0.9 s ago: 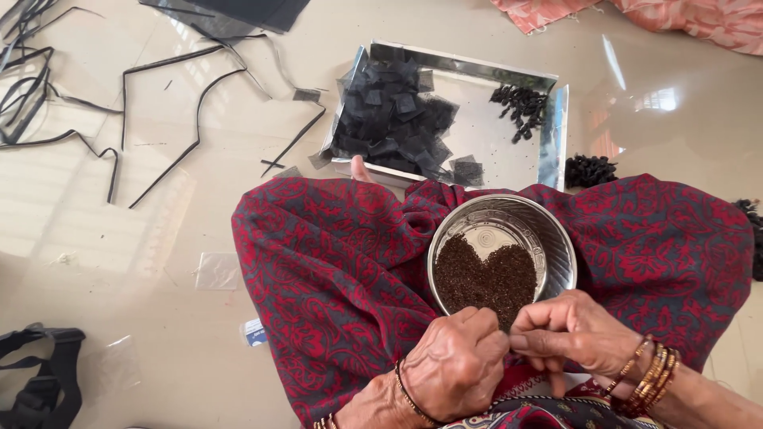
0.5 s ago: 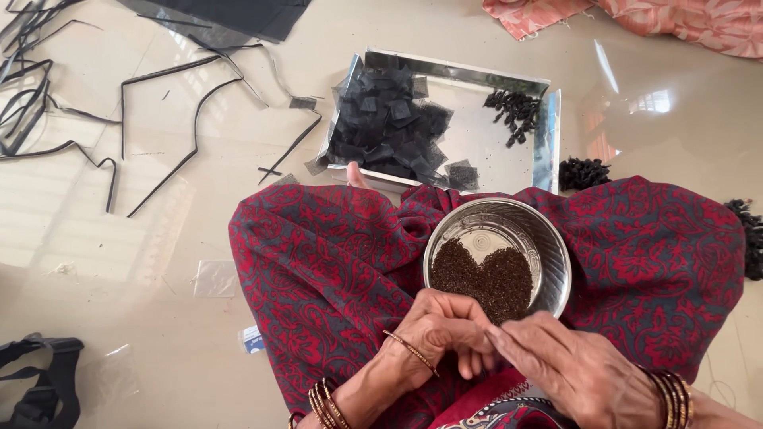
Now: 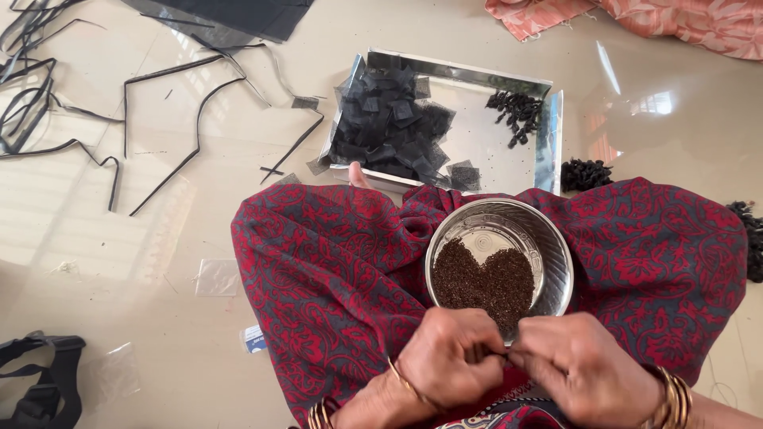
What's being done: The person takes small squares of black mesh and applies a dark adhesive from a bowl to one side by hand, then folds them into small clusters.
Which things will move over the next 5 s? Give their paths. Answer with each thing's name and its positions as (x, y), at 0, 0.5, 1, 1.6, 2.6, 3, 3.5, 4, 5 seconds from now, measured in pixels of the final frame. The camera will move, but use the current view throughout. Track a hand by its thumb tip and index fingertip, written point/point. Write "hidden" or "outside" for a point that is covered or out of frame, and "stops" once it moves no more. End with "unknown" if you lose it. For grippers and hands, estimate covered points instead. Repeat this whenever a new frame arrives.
small folded black mesh piece: (507, 349) (508, 347) (503, 342) (499, 336) (507, 303) (510, 290) (501, 268) (497, 270) hidden
left hand: (497, 363)/(499, 360) (496, 360)/(493, 355) (504, 364)/(501, 368) (492, 356)/(489, 349) (495, 332)/(501, 329) (508, 301)/(505, 291) (504, 272)/(500, 266) (498, 268)/(492, 272) (504, 262)/(496, 269)
right hand: (525, 367)/(519, 354) (517, 347)/(525, 345) (544, 388)/(522, 351) (507, 345)/(512, 344) (515, 325)/(519, 333) (514, 300)/(515, 305) (513, 277)/(494, 271) (509, 278)/(496, 281) (509, 278)/(498, 288)

